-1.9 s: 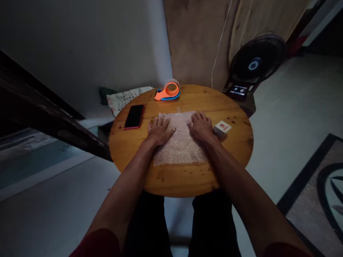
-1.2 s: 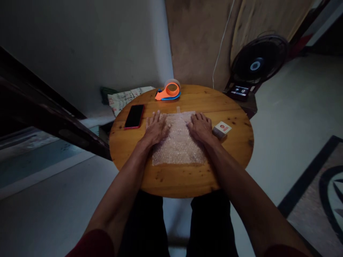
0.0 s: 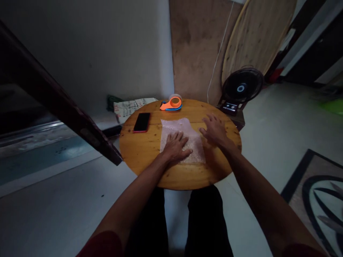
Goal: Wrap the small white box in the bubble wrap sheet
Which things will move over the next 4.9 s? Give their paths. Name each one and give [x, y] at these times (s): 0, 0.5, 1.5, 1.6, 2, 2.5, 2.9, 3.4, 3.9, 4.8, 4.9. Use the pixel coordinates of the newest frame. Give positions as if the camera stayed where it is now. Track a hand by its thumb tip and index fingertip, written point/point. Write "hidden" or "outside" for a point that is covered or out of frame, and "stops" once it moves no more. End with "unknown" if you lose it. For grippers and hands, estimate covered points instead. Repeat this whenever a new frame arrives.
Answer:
small white box: [212, 141] [206, 147] [186, 140] [186, 140] [181, 139] stops
left hand: [192, 151]/[189, 138] [192, 151]/[188, 143] [174, 147]/[175, 135] [174, 148]/[175, 134] [175, 145]/[175, 134] [175, 146]/[174, 132] [175, 146]/[174, 131] [173, 147]/[173, 137] [180, 152]/[181, 152] [180, 137]/[178, 138] [181, 138]/[178, 139]
right hand: [201, 128]/[202, 120] [206, 148]/[201, 140] [185, 143]/[184, 132] [185, 146]/[183, 133] [182, 146]/[180, 132] [183, 145]/[179, 133] [183, 144]/[181, 132] [191, 131]/[192, 121] [192, 129]/[191, 121] [191, 135]/[190, 135] [191, 136]/[190, 136]

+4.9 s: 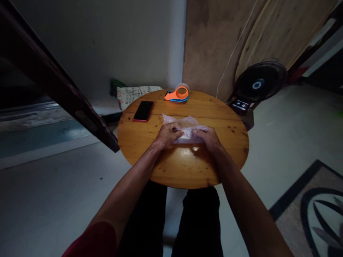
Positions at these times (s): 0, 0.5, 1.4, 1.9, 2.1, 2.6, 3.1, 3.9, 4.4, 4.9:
bubble wrap sheet: [185, 131] [185, 130] [182, 129] stops
left hand: [183, 133]/[180, 134] [184, 134]/[181, 134] [183, 131]/[182, 129] [179, 133]/[179, 130] [179, 133]/[179, 131] [173, 134]/[171, 129] [174, 136]/[174, 132] [173, 138]/[168, 137] [174, 133]/[170, 134] [173, 133]/[175, 130]
right hand: [194, 131]/[193, 131] [194, 134]/[196, 134] [184, 138]/[183, 133] stops

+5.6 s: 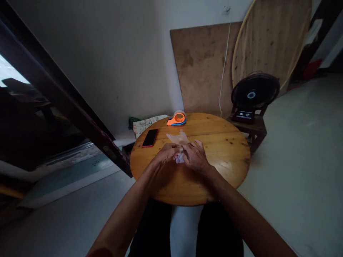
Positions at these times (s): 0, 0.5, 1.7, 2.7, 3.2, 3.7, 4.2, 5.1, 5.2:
bubble wrap sheet: [179, 146] [181, 146] [176, 148] [176, 147] [177, 147] [183, 151] [179, 151] [184, 152] [184, 151]
right hand: [184, 155]/[181, 148] [188, 152]/[181, 144] [181, 155]/[180, 152] [178, 160]/[177, 149] [182, 156]/[181, 149] [174, 143]/[179, 142] unknown

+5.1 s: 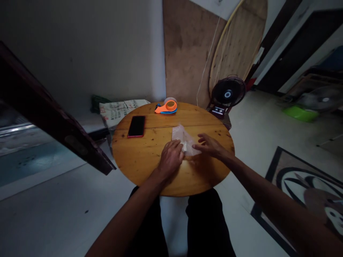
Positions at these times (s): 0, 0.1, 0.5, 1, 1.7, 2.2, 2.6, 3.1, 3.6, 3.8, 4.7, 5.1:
bubble wrap sheet: [185, 142] [185, 142] [184, 141] [179, 139] [179, 139] [179, 139] [181, 139] stops
left hand: [180, 151]/[184, 147] [180, 151]/[184, 147] [181, 151]/[185, 148] [180, 150]/[184, 147] [178, 149]/[178, 138] [179, 147]/[179, 147] [179, 148]/[180, 147] [179, 148]/[180, 145] [180, 149]/[184, 143] stops
right hand: [194, 145]/[198, 135] [193, 149]/[197, 141] [193, 144]/[194, 148] [184, 144]/[184, 149] [184, 151]/[181, 149] [184, 151]/[182, 151] [187, 139]/[189, 140] [178, 136]/[182, 137] unknown

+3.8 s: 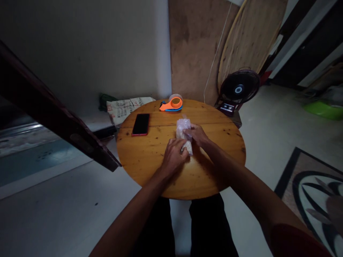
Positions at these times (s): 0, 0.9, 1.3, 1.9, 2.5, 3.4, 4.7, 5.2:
bubble wrap sheet: [184, 136] [185, 135] [186, 136] [185, 143] [187, 150] [185, 156] [184, 152] [184, 152]
right hand: [184, 131]/[184, 130] [182, 130]/[184, 129] [183, 132]/[184, 131] [184, 139]/[183, 138] [186, 152]/[182, 146] [189, 157]/[180, 149] [185, 154]/[187, 137] [185, 154]/[187, 137]

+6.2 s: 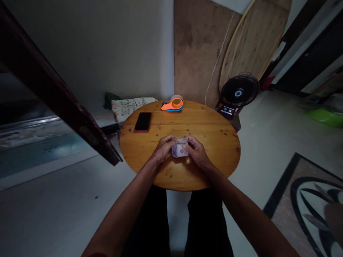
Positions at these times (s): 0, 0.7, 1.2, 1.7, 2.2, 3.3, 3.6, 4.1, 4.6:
right hand: [184, 146]/[183, 138] [184, 145]/[182, 143] [183, 146]/[180, 143] [182, 147]/[180, 141] [183, 145]/[180, 141] [183, 146]/[180, 141] [183, 146]/[179, 141] [183, 148]/[179, 143] [183, 149]/[179, 146]

